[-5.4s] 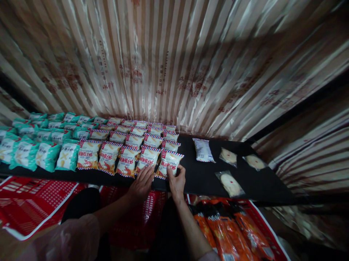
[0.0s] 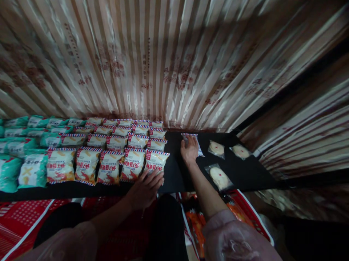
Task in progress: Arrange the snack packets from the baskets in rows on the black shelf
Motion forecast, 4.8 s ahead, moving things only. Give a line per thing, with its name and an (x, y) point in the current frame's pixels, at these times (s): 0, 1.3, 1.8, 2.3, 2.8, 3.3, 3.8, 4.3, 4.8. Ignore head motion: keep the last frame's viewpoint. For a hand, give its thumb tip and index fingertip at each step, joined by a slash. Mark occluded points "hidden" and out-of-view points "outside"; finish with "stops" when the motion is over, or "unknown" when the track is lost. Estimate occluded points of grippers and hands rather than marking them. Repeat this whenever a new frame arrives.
white and red snack packet with striped edges: (193, 144) (181, 182) (170, 215) (129, 224) (128, 229) (139, 219) (146, 210) (151, 198) (157, 182)
white and red snack packet with striped edges: (155, 164) (147, 175) stops
left hand: (157, 192)/(163, 181) (151, 218)/(161, 203) (153, 218)/(162, 211) (118, 222)/(128, 211) (123, 228)/(124, 204) (129, 222)/(132, 204) (135, 216)/(134, 197) (140, 206)/(140, 190) (146, 195)/(142, 180)
right hand: (183, 140)/(186, 136) (178, 193)/(187, 181) (182, 236)/(173, 214) (138, 236)/(134, 228) (121, 252)/(125, 228) (131, 247)/(138, 222) (136, 238)/(143, 209) (145, 217)/(151, 194) (152, 200)/(156, 180)

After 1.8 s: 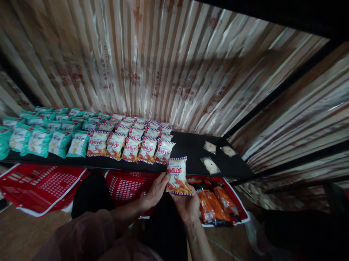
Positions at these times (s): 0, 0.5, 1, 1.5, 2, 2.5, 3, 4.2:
white and red snack packet with striped edges: (178, 176) (151, 179) (150, 183) (156, 180) (161, 174) (164, 168) (168, 159) (171, 155)
left hand: (167, 176)/(172, 176) (148, 172)/(150, 173) (147, 182)/(144, 172) (150, 181)/(149, 174) (154, 177)/(151, 170) (157, 171)/(155, 165) (161, 166)/(157, 159) (165, 163)/(161, 154)
right hand: (186, 183)/(180, 175) (158, 185)/(155, 182) (150, 187)/(149, 181) (155, 187)/(156, 180) (158, 183)/(159, 174) (162, 175)/(164, 166) (166, 167)/(167, 159) (169, 161)/(169, 157)

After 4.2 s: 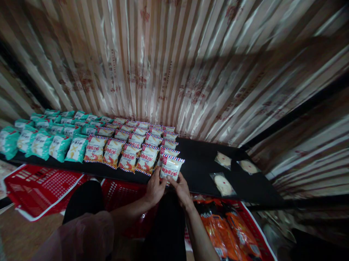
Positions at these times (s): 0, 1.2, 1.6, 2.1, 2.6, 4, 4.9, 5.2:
left hand: (164, 178)/(161, 166) (147, 174)/(153, 166) (150, 175)/(156, 168) (153, 174)/(157, 166) (159, 178)/(156, 164) (166, 188)/(173, 188) (165, 187)/(171, 184) (165, 187)/(171, 183)
right hand: (168, 177)/(170, 170) (165, 176)/(169, 170) (165, 175)/(169, 169) (164, 175)/(169, 169) (164, 175)/(168, 167) (179, 148)/(179, 147) (179, 142)/(179, 143) (179, 142)/(180, 143)

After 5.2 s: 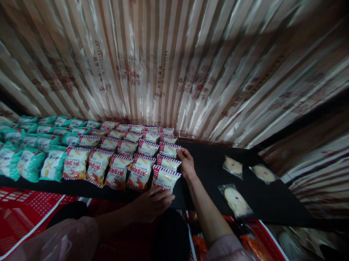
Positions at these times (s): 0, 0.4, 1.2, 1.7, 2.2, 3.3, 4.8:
left hand: (161, 210)/(169, 204) (162, 211)/(170, 203) (162, 206)/(168, 201) (161, 204)/(167, 200) (159, 203)/(168, 197) (147, 205)/(158, 198) (159, 201)/(168, 194)
right hand: (178, 150)/(179, 150) (180, 158)/(180, 157) (174, 164)/(175, 164) (179, 178)/(179, 174) (171, 188)/(171, 182) (163, 187)/(168, 183) (181, 157)/(181, 154)

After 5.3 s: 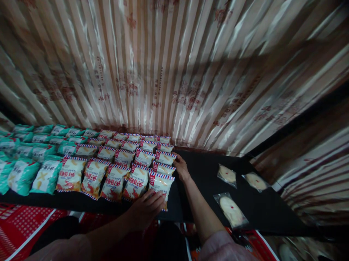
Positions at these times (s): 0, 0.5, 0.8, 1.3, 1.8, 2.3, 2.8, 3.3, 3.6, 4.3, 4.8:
right hand: (171, 158)/(172, 154) (168, 161)/(169, 158) (169, 160)/(170, 158) (169, 159)/(170, 158) (169, 158)/(170, 157) (174, 160)/(174, 160) (173, 160)/(172, 159) (171, 157)/(172, 157) (173, 158)/(173, 160) (173, 167)/(173, 168) (174, 167)/(175, 167)

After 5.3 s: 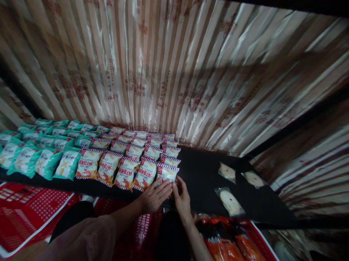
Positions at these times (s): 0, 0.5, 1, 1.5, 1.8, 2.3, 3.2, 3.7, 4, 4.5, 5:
left hand: (164, 198)/(171, 191) (161, 199)/(171, 190) (148, 184)/(154, 174) (151, 165)/(156, 160) (154, 162)/(157, 162) (152, 160)/(155, 162) (149, 159)/(152, 162) stops
right hand: (175, 183)/(176, 177) (173, 189)/(175, 181) (166, 189)/(171, 181) (167, 190)/(171, 183) (167, 190)/(171, 183) (167, 189)/(171, 183) (165, 188)/(173, 179) (163, 187)/(179, 177) (163, 185)/(176, 174) stops

